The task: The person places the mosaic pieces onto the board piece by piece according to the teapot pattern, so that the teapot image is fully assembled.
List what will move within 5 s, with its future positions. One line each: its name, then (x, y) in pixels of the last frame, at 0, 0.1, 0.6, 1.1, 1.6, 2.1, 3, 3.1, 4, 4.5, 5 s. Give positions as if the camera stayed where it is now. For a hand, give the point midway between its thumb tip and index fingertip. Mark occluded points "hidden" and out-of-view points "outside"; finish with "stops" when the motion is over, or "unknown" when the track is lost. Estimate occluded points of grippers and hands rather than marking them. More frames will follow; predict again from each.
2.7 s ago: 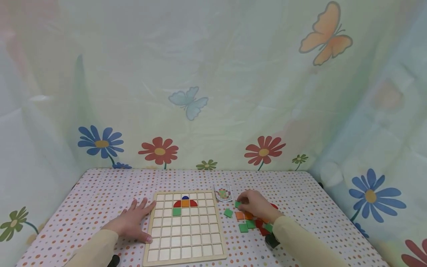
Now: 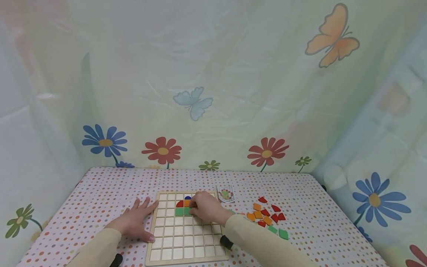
green square tile: (230, 215) (230, 215) (230, 215) (230, 215) (231, 214) (230, 214) (208, 209) (205, 209) (196, 211) stops
right hand: (199, 212) (199, 212) (201, 208) (233, 204) (241, 213) (240, 215) (219, 210) (216, 211) (208, 212) (207, 211) (212, 210)

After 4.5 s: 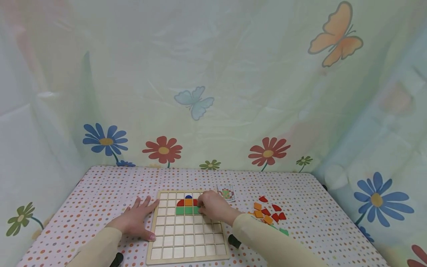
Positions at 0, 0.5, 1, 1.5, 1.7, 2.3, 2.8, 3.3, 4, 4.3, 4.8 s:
green square tile: (254, 225) (254, 225) (254, 225) (254, 225) (254, 225) (254, 225) (253, 225) (255, 220) (197, 215) (191, 217) (188, 219)
right hand: (208, 210) (213, 209) (219, 206) (256, 208) (263, 210) (269, 214) (263, 226) (263, 221) (209, 217) (203, 218) (200, 222)

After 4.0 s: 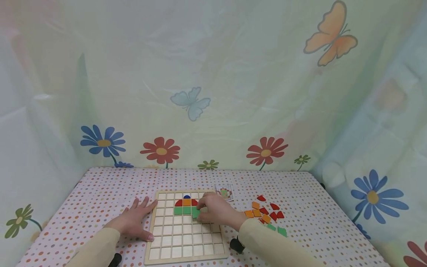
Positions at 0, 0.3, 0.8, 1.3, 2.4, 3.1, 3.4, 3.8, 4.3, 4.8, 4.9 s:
green square tile: (195, 214) (190, 217) (186, 219) stops
orange square tile: (249, 214) (249, 214) (249, 214) (249, 214) (249, 214) (249, 214) (249, 214) (248, 213) (226, 213) (203, 216) (201, 217)
right hand: (207, 217) (202, 218) (198, 221) (198, 219) (231, 206) (258, 213) (260, 215) (260, 214) (238, 215) (215, 218) (213, 218)

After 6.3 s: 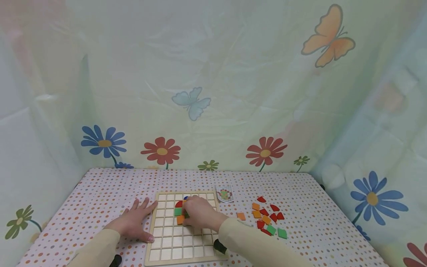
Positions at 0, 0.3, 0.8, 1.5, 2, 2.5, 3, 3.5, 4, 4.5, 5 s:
orange square tile: (257, 214) (257, 214) (257, 214) (257, 214) (257, 214) (257, 214) (256, 214) (255, 213) (232, 209) (203, 215) (197, 219)
right hand: (193, 222) (192, 222) (191, 222) (191, 218) (228, 208) (265, 211) (267, 215) (266, 214) (243, 211) (215, 217) (210, 222)

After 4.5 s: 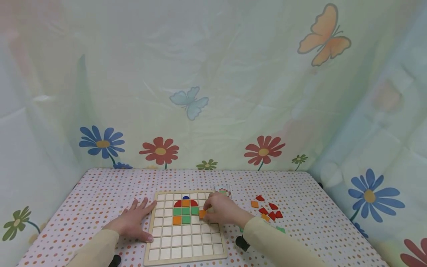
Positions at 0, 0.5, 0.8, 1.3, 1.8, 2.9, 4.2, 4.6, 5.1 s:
orange square tile: (202, 214) (196, 219) stops
green square tile: (242, 229) (242, 229) (242, 229) (242, 229) (242, 229) (242, 229) (235, 223) (213, 224) (198, 227)
right hand: (214, 216) (209, 221) (207, 222) (207, 219) (206, 219) (256, 221) (246, 225) (223, 226) (210, 228)

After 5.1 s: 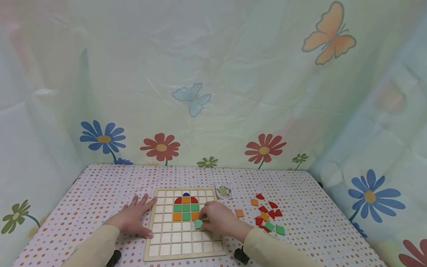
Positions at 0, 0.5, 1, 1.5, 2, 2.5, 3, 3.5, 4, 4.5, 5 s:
green square tile: (280, 230) (280, 230) (280, 230) (280, 230) (280, 229) (280, 229) (280, 229) (260, 223) (212, 221) (191, 221) (179, 226)
right hand: (209, 226) (207, 228) (207, 225) (217, 220) (263, 218) (287, 230) (291, 231) (270, 226) (224, 223) (202, 223) (193, 227)

